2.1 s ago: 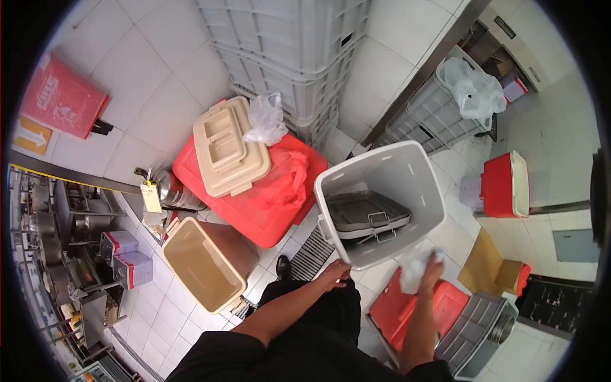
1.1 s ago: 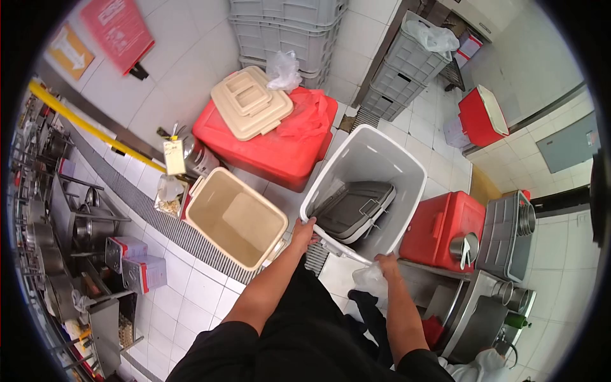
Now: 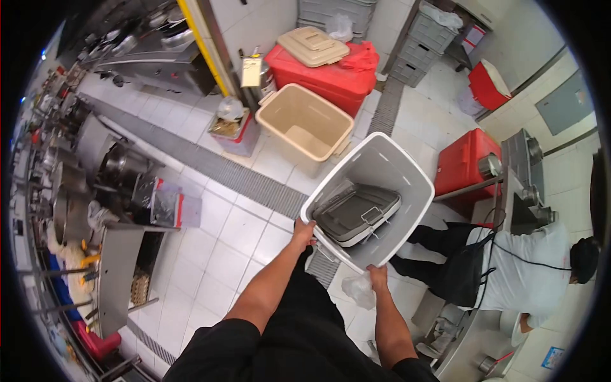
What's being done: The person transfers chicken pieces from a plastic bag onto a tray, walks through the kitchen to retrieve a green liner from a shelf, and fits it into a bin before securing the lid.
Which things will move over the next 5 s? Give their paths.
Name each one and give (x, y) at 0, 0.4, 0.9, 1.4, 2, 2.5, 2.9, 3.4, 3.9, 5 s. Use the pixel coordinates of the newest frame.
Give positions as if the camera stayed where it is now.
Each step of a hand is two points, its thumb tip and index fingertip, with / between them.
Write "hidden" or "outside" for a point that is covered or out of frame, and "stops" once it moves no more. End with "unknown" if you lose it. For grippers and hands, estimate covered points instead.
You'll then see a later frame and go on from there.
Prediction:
light gray plastic bin: (368, 202) (307, 243) (214, 272) (185, 281) (168, 286) stops
gray bin lid with wire latch: (356, 213) (303, 262) (215, 292) (185, 300) (160, 292) (180, 280) (137, 292) (83, 304) (42, 290) (133, 257)
crumpled clear plastic bag: (360, 290) (345, 309) (304, 316) (278, 284) (247, 251) (269, 255) (287, 239) (209, 270) stops
left hand: (315, 221)/(308, 221) (260, 284)/(255, 282) (183, 312)/(180, 308) (184, 331)/(186, 328) (160, 309)/(149, 299) (173, 294)/(172, 288) (132, 310)/(127, 303) (80, 327)/(75, 320) (47, 322)/(45, 313) (111, 300)/(112, 292)
right hand: (366, 265)/(370, 259) (328, 307)/(332, 294) (240, 327)/(249, 316) (196, 308)/(199, 309) (179, 262)/(181, 261) (189, 267)/(193, 267) (220, 275)/(225, 274) (190, 281)/(198, 277) (153, 290)/(162, 291) (172, 268)/(175, 257)

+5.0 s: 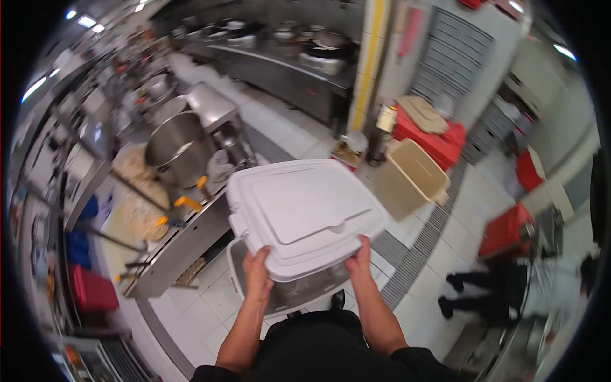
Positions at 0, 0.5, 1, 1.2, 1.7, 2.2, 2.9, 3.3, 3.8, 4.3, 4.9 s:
light gray plastic bin: (291, 286) (291, 286) (291, 286) (291, 286) (291, 286) (291, 286) (291, 286) (291, 286) (288, 265) (289, 262) (285, 254)
gray bin lid with wire latch: (305, 216) (306, 152) (285, 137) (260, 108) (193, 94) (180, 130) (172, 138) (179, 147) stops
left hand: (268, 248)/(265, 241) (205, 226)/(213, 228) (222, 185)/(206, 176) (307, 187)/(266, 154) (183, 150)/(172, 139) (156, 177)/(156, 170) (148, 182)/(152, 184) (142, 191)/(150, 190) (244, 294)/(234, 291) (250, 298)/(251, 297) (244, 291)/(244, 288)
right hand: (358, 235)/(353, 229) (376, 154)/(371, 146) (349, 99)/(349, 90) (270, 60)/(283, 48) (135, 116)/(137, 96) (216, 112)/(235, 100) (213, 131)/(231, 122) (235, 130)/(249, 124) (342, 259)/(352, 256) (343, 255)/(344, 254) (343, 244)/(342, 247)

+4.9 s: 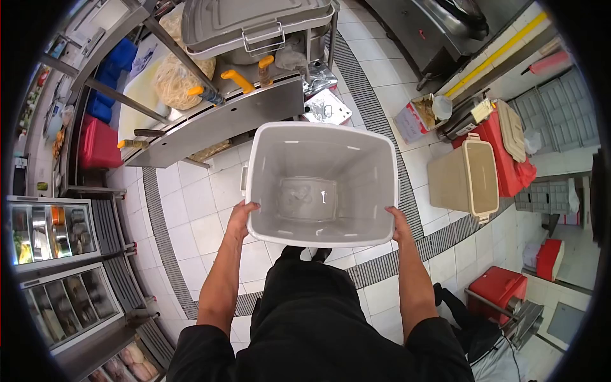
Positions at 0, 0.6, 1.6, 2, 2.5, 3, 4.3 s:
light gray plastic bin: (322, 184) (322, 178) (96, 318) (118, 267) (178, 238) (181, 232) (186, 209)
crumpled clear plastic bag: (301, 197) (298, 203) (194, 249) (159, 264) (184, 246) (204, 233) (194, 224)
left hand: (257, 206)/(258, 201) (228, 205)/(234, 197) (61, 330)/(54, 317) (101, 310)/(102, 302) (159, 271)/(159, 270) (200, 279)/(202, 278) (207, 261)/(212, 259)
right hand: (387, 208)/(382, 208) (418, 201)/(410, 196) unknown

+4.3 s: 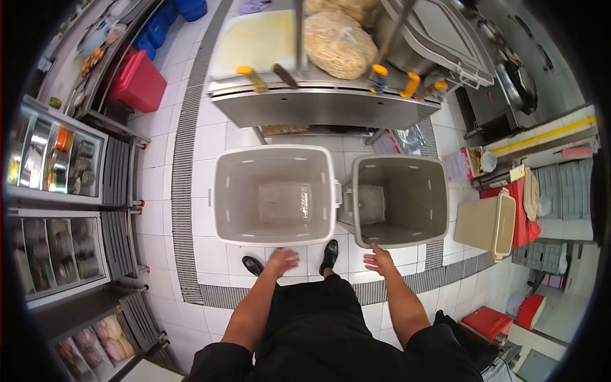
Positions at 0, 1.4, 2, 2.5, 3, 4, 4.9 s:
left hand: (289, 249)/(289, 247) (121, 218)/(124, 219) (123, 97)/(125, 99) (149, 48)/(150, 51) (170, 29)/(171, 31) outside outside
right hand: (372, 246)/(369, 250) (139, 127)/(142, 128) (177, 76)/(179, 79) (203, 36)/(204, 39) outside outside outside

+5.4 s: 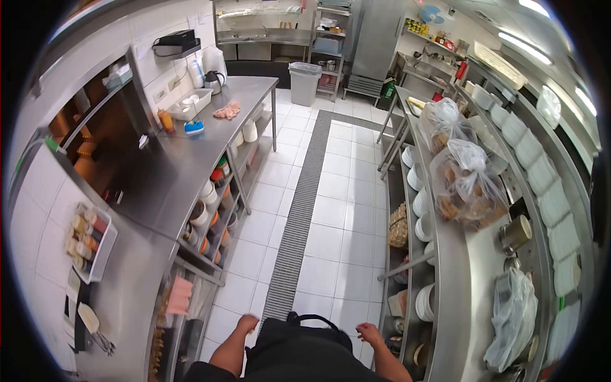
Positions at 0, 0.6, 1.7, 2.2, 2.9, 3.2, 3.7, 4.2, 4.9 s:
left hand: (259, 321)/(257, 324) (285, 214)/(283, 219) (294, 84)/(292, 87) (280, 73)/(279, 77) (247, 76)/(248, 78) (243, 71)/(244, 73) (216, 65)/(216, 67) (201, 57)/(201, 58) (160, 45)/(160, 46)
right hand: (357, 327)/(357, 327) (373, 229)/(372, 232) (342, 117)/(342, 120) (309, 75)/(309, 76) (285, 67)/(286, 69) (265, 57)/(265, 58) (236, 56)/(237, 57) (214, 53)/(214, 54) (167, 36)/(167, 38)

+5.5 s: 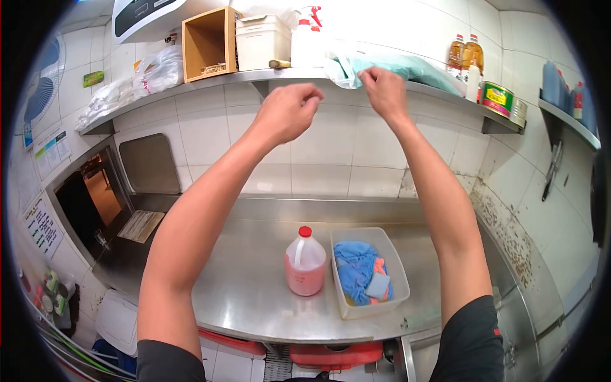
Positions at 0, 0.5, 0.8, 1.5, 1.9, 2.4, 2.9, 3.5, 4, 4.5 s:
translucent bag of green liners: (384, 70) (393, 73) (401, 73) (402, 74) (398, 75) (398, 72) (401, 75) (394, 75) stops
green bin liner: hidden (332, 66) (332, 66) (340, 58) (346, 63) (345, 55) (348, 59) (347, 63) stops
left hand: (316, 99)/(316, 98) (330, 64)/(334, 62) (338, 58)/(347, 52) (354, 50)/(354, 50) (349, 61)/(352, 58) (354, 50)/(357, 52) (356, 52)/(357, 54) (357, 58)/(356, 64) (354, 59)/(355, 64) (361, 59)/(358, 64)
right hand: (359, 72)/(365, 80) (366, 59)/(372, 62) (365, 60)/(371, 63) (382, 63)/(386, 68) (364, 63)/(367, 61) (373, 54)/(377, 57) (371, 60)/(375, 64) (370, 64)/(377, 68) stops

